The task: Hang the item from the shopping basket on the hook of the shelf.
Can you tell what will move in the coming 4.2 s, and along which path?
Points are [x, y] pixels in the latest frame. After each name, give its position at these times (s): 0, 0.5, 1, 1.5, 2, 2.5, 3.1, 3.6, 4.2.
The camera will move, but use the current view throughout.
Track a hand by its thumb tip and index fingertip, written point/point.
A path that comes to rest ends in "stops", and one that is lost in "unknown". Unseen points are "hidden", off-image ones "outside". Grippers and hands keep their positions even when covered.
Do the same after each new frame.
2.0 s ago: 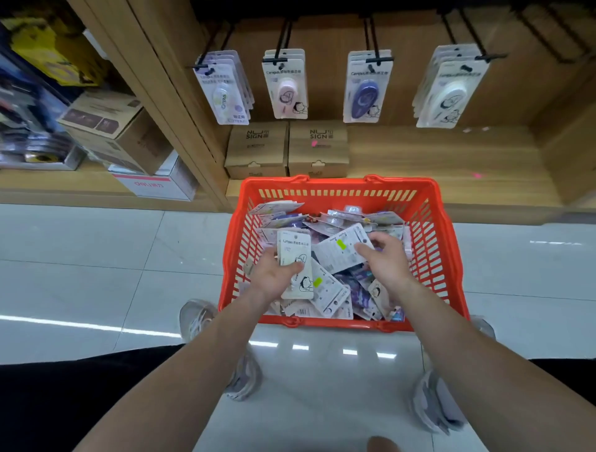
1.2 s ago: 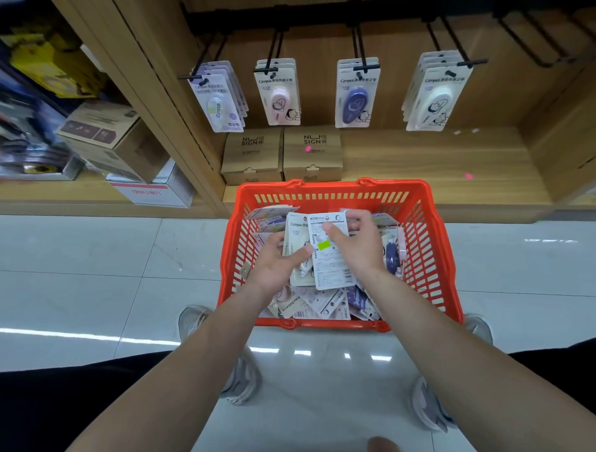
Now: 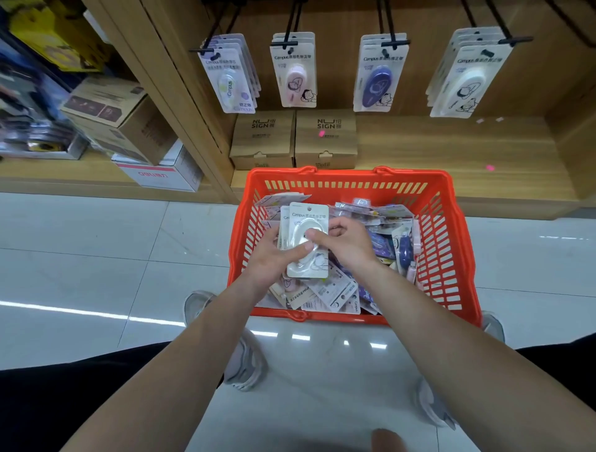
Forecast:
white correction tape pack: [308, 240] [274, 232] [287, 198] [339, 136] [328, 122] [301, 123] [278, 134] [358, 121] [374, 115]
white correction tape pack: [331, 287] [320, 277] [361, 211] [403, 147] [378, 99] [385, 129] [400, 111] [482, 96] [470, 86]
left hand: [313, 249]/[302, 231] [285, 238]/[263, 223] [301, 209]/[275, 186] [375, 163]/[333, 134] [354, 130]/[321, 114] [319, 126]/[280, 113] [295, 146]/[266, 124] [373, 138]/[341, 110] [387, 129]/[353, 103]
right hand: [307, 232]/[317, 230] [322, 282]/[327, 270] [372, 210]/[374, 194] [393, 119]/[413, 103] [353, 114]/[352, 105] [386, 127]/[388, 126] [408, 117]/[412, 111] [490, 96]/[492, 96] [482, 76]/[480, 89]

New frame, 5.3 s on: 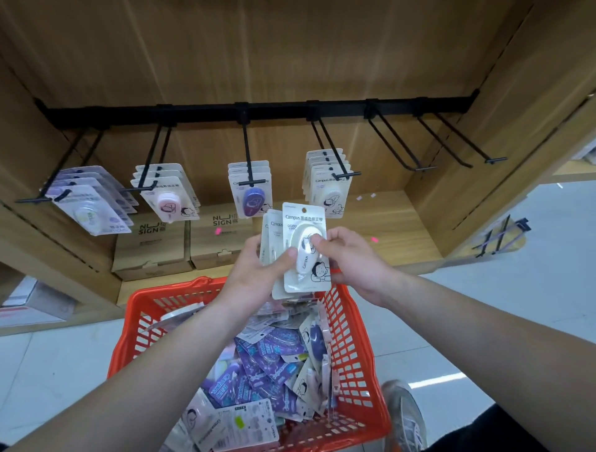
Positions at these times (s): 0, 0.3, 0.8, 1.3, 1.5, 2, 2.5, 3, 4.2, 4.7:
white correction tape pack: [305, 248] [333, 219] [336, 210] [328, 196] [328, 196] hidden hidden hidden hidden hidden
white correction tape pack: [277, 250] [280, 246] [277, 249] [273, 245] [285, 241] [334, 210] [327, 193] hidden hidden hidden
white correction tape pack: hidden hidden hidden hidden [251, 239] [268, 245] [295, 235] [329, 209] [328, 196] [328, 196]
left hand: [298, 248]/[277, 232] [281, 240]/[270, 227] [277, 241]/[265, 228] [272, 239]/[257, 227] [278, 236]/[266, 226] [272, 241]/[271, 230] [301, 237]/[293, 222] [331, 209]/[325, 194] [220, 383]/[211, 369] [256, 367]/[238, 366]
right hand: [310, 237]/[314, 243] [338, 212]/[342, 213] [342, 198]/[344, 209] [296, 222]/[296, 229] [287, 240]/[294, 235] [340, 210]/[344, 207] [335, 202]/[348, 199] [343, 235]/[354, 236] [287, 348]/[290, 329] [275, 348]/[278, 322]

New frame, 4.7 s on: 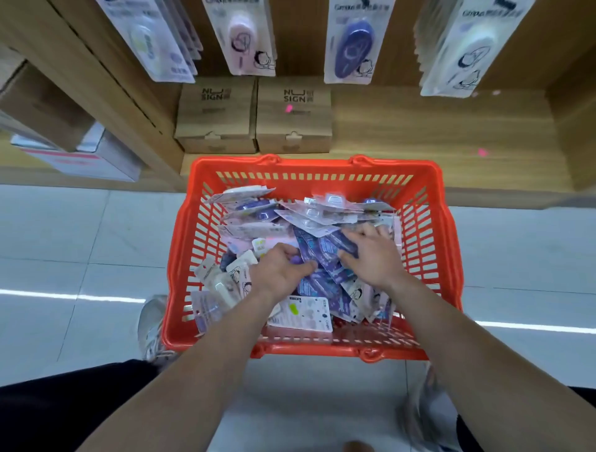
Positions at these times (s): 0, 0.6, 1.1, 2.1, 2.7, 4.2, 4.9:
purple correction tape pack: [335, 252] [331, 254] [304, 264] [307, 259] [305, 261] [307, 247] [312, 282]
purple correction tape pack: hidden hidden [283, 245] [284, 237] [285, 230] [280, 249] hidden
purple correction tape pack: hidden hidden hidden [267, 256] [262, 243] [265, 236] hidden
left hand: [315, 263]/[297, 258] [307, 260]/[297, 256] [279, 259]/[277, 253] [262, 241]/[258, 242] [275, 238]/[270, 228] [281, 234]/[280, 231] [312, 286]/[300, 235]
right hand: [337, 250]/[343, 225] [323, 255]/[335, 228] [287, 261]/[298, 250] [290, 254]/[300, 227] [288, 251]/[295, 232] [303, 210]/[305, 214] [302, 273]/[287, 220]

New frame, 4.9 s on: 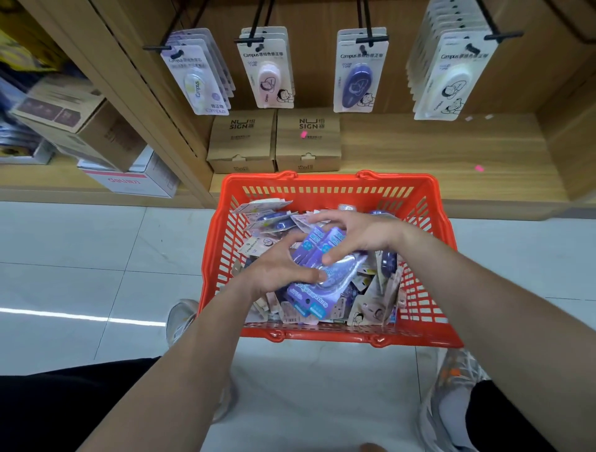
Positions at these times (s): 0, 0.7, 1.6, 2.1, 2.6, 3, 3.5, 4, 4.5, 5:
purple correction tape pack: [326, 275] [321, 250] [305, 164] [369, 119] [475, 100] [552, 119] [569, 98] [580, 48] [580, 48] hidden
purple correction tape pack: hidden hidden hidden [319, 118] [418, 108] [460, 145] [456, 140] [490, 128] [540, 112] [582, 87]
purple correction tape pack: hidden hidden hidden [290, 90] [377, 70] [423, 115] [422, 113] [448, 100] [489, 93] [487, 113]
left hand: [326, 277]/[315, 237] [322, 239]/[300, 198] [293, 126]/[280, 131] [338, 90]/[312, 76] [433, 95]/[393, 54] [461, 146]/[442, 99] [461, 137]/[427, 84] [497, 125]/[454, 93] [507, 104]/[484, 85] [492, 104]/[459, 82]
right hand: [318, 265]/[303, 223] [324, 264]/[320, 228] [278, 175]/[288, 149] [364, 112]/[370, 96] [473, 92]/[471, 96] [557, 118]/[562, 112] [583, 93]/[585, 82] [553, 94]/[535, 110] [543, 106]/[530, 112] [593, 79]/[590, 81]

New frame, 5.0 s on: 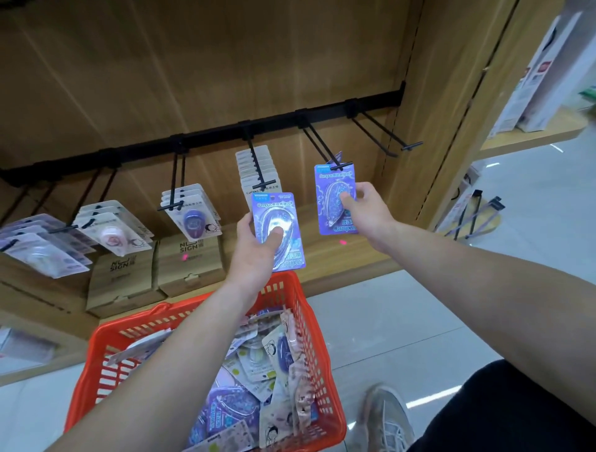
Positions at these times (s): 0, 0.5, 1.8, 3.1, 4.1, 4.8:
purple correction tape pack: [336, 199] [325, 176] hidden hidden hidden hidden
purple correction tape pack: [279, 231] [282, 231] [333, 176] hidden hidden hidden
purple correction tape pack: hidden [255, 220] [317, 213] [326, 185] stops
purple correction tape pack: [232, 410] [232, 410] [232, 410] [232, 410] [224, 406] [191, 385]
purple correction tape pack: [185, 423] [185, 423] [185, 423] [185, 423] [189, 415] [164, 404]
left hand: [277, 226]/[257, 212] [282, 228]/[257, 211] [317, 215]/[308, 205] [245, 331]/[237, 314] [174, 421]/[176, 396] [170, 392]/[172, 385]
right hand: [343, 191]/[345, 190] [319, 200]/[318, 212] [337, 216]/[353, 210] [287, 299]/[303, 294] [229, 423]/[232, 386] [182, 391]/[194, 359]

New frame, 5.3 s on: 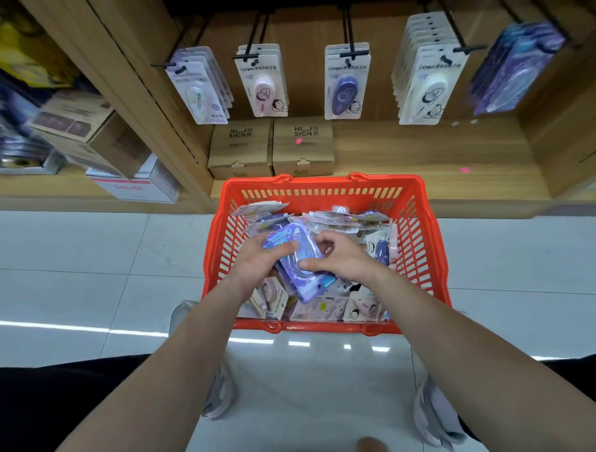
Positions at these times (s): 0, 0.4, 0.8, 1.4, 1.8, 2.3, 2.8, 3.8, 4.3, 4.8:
purple correction tape pack: [300, 253] [313, 265] [309, 258] [312, 259] [296, 247] [282, 206] [237, 123] [263, 117] [306, 123] [494, 115]
purple correction tape pack: [290, 266] hidden hidden hidden hidden hidden hidden hidden [269, 109] [387, 115]
navy correction tape on white card: [381, 252] [381, 252] [380, 255] [378, 260] [347, 250] [312, 210] [367, 135] [345, 95] [347, 84] [347, 84]
left hand: [297, 243]/[293, 241] [312, 273]/[307, 256] [317, 259]/[307, 249] [320, 260]/[310, 250] [304, 244]/[294, 238] [286, 199]/[286, 198] [249, 110]/[240, 112] [278, 104]/[258, 103] [315, 117]/[296, 113] [375, 124]/[368, 116]
right hand: [299, 261]/[308, 248] [312, 254]/[324, 238] [375, 248]/[369, 232] [373, 252]/[368, 233] [358, 235]/[364, 233] [339, 208]/[325, 190] [364, 153]/[362, 133] [351, 96]/[358, 95] [312, 124]/[314, 129] [503, 116]/[508, 119]

